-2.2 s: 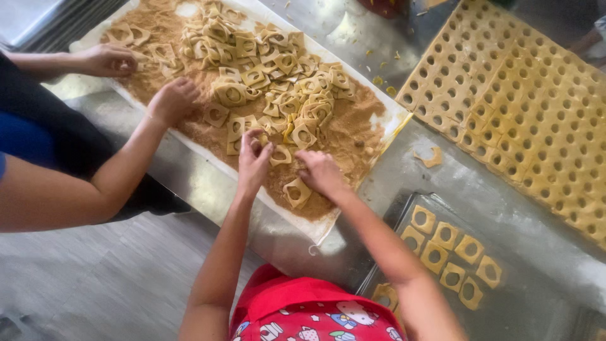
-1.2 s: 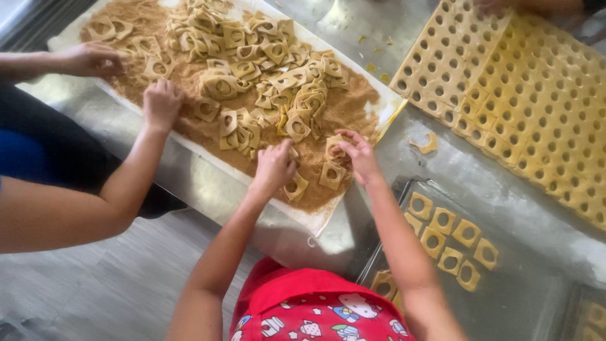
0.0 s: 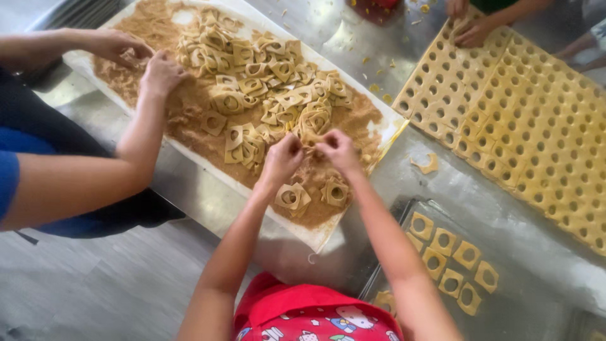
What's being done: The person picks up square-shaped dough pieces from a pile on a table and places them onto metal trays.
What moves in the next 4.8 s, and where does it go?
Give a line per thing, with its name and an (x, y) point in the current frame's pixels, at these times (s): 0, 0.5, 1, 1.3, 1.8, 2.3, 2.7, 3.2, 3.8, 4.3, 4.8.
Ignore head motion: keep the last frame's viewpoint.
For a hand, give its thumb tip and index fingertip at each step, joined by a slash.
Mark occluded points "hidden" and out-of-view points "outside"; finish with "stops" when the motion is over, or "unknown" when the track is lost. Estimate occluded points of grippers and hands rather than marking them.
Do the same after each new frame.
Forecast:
bunch of square dough pieces: (297, 148) (292, 174) (292, 190) (288, 196) (289, 196) (335, 199) (450, 321) outside outside outside hidden
bunch of square dough pieces: (317, 144) (335, 170) (330, 190) (326, 200) (342, 186) (502, 286) outside outside outside outside outside
left hand: (301, 151)/(298, 146) (295, 178)/(288, 176) (291, 187)/(288, 186) (299, 222)/(295, 197) (298, 219)/(299, 190) (339, 211)/(335, 182) (453, 330)/(454, 302) outside/(459, 331) outside outside outside
right hand: (317, 145)/(319, 140) (327, 173)/(333, 164) (337, 193)/(338, 187) (322, 214)/(326, 192) (347, 188)/(354, 169) (517, 298)/(528, 275) outside/(514, 338) outside outside outside outside

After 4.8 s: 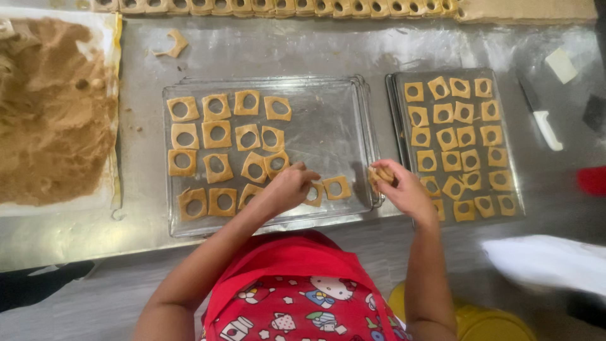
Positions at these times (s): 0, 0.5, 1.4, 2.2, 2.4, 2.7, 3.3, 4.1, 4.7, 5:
bunch of square dough pieces: (381, 176) (357, 142) hidden hidden hidden hidden hidden hidden hidden hidden
square dough piece with hole: hidden hidden hidden hidden hidden hidden hidden (35, 110) (30, 127) (3, 163)
left hand: (307, 181)/(317, 174) (302, 141)/(308, 133) (305, 143)/(311, 130) (144, 181)/(141, 165) (87, 212)/(80, 198) (17, 239)/(13, 224) outside outside outside outside
right hand: (376, 181)/(373, 167) (352, 144)/(347, 134) (328, 99)/(325, 89) (132, 113)/(144, 113) (42, 121)/(37, 96) (2, 121)/outside (37, 137)/(26, 130) (40, 98)/(42, 100) (25, 131)/(26, 119) (22, 179)/(0, 171)

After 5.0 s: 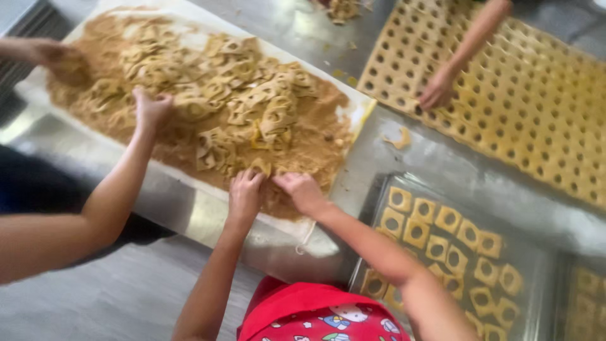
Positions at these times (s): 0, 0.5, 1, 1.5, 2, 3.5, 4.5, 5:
square dough piece with hole: (259, 169) (290, 163) (475, 259) hidden hidden hidden hidden hidden
square dough piece with hole: (279, 174) (402, 199) (503, 240) (520, 281) (523, 311) hidden hidden hidden
left hand: (262, 181)/(265, 173) (287, 168)/(286, 164) (472, 257)/(471, 247) (495, 266)/(490, 266) (482, 292)/(482, 286) (525, 298)/(525, 294) (494, 282)/(500, 277) (479, 266)/(481, 261)
right hand: (283, 190)/(274, 179) (410, 201)/(405, 193) (518, 228)/(512, 225) (516, 268)/(513, 262) (519, 309)/(517, 297) (534, 291)/(533, 280) (509, 300)/(506, 291) (495, 266)/(500, 255)

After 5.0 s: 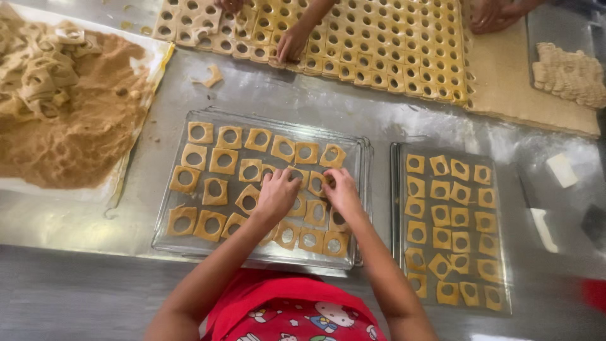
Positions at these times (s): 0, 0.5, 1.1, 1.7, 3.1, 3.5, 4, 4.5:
square dough piece with hole: hidden hidden hidden hidden (63, 130) (54, 128) (40, 117) (48, 127)
square dough piece with hole: hidden hidden hidden hidden hidden (79, 122) (116, 109) (115, 128)
left hand: (296, 188)/(299, 183) (296, 162)/(302, 152) (258, 170)/(259, 157) (54, 189)/(51, 180) (73, 138)/(62, 140) (58, 132)/(56, 128) (39, 127)/(42, 126) (43, 131)/(42, 136)
right hand: (324, 186)/(327, 174) (333, 163)/(334, 148) (292, 131)/(291, 119) (56, 108)/(41, 79) (102, 140)/(102, 133) (73, 130)/(77, 130) (110, 118)/(114, 118) (114, 132)/(117, 125)

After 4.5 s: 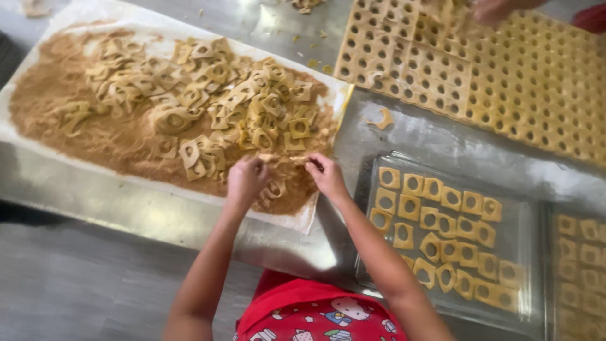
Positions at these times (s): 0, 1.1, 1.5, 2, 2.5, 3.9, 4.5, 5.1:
metal baking tray: (445, 239) (445, 239) (445, 239) (445, 239) (434, 216) (587, 281) (599, 293) (599, 293)
square dough piece with hole: (300, 159) (486, 202) (489, 202) (495, 194) (495, 194) hidden hidden hidden
left hand: (263, 163)/(260, 166) (485, 189)/(485, 186) (470, 205)/(472, 199) (329, 241)/(323, 231) (326, 243)/(321, 233) (520, 190)/(527, 184) (552, 265)/(558, 264) (547, 266)/(566, 262)
right hand: (307, 164)/(307, 158) (507, 213)/(506, 204) (486, 204)/(493, 193) (505, 289)/(502, 286) (488, 286)/(497, 285) outside (575, 283)/(581, 280) (583, 266)/(591, 267)

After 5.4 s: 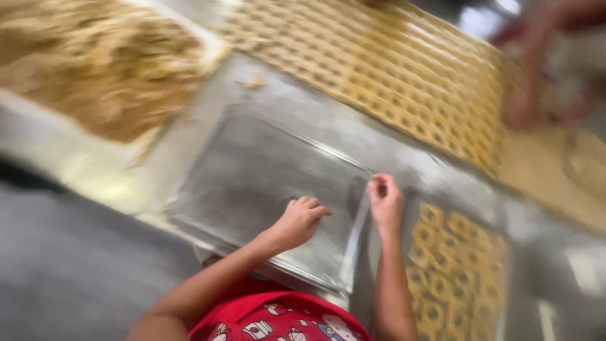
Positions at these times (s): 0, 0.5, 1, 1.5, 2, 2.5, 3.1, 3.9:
square dough piece with hole: hidden hidden hidden (123, 107) (116, 113) (104, 124) (106, 95) (107, 102)
square dough piece with hole: hidden hidden hidden (124, 99) (117, 101) (149, 114) (135, 102) (161, 91)
left hand: (315, 219)/(329, 214) (140, 163)/(138, 153) (109, 118)/(99, 106) (67, 112)/(57, 100) (99, 115)/(89, 93) (101, 134)/(98, 116) (84, 90)/(92, 92) (101, 95)/(108, 95)
right hand: (372, 183)/(375, 179) (170, 120)/(167, 112) (152, 103)/(157, 77) (139, 94)/(132, 86) (130, 110)/(123, 101) (147, 130)/(143, 122) (144, 98)/(146, 91) (165, 81)/(166, 80)

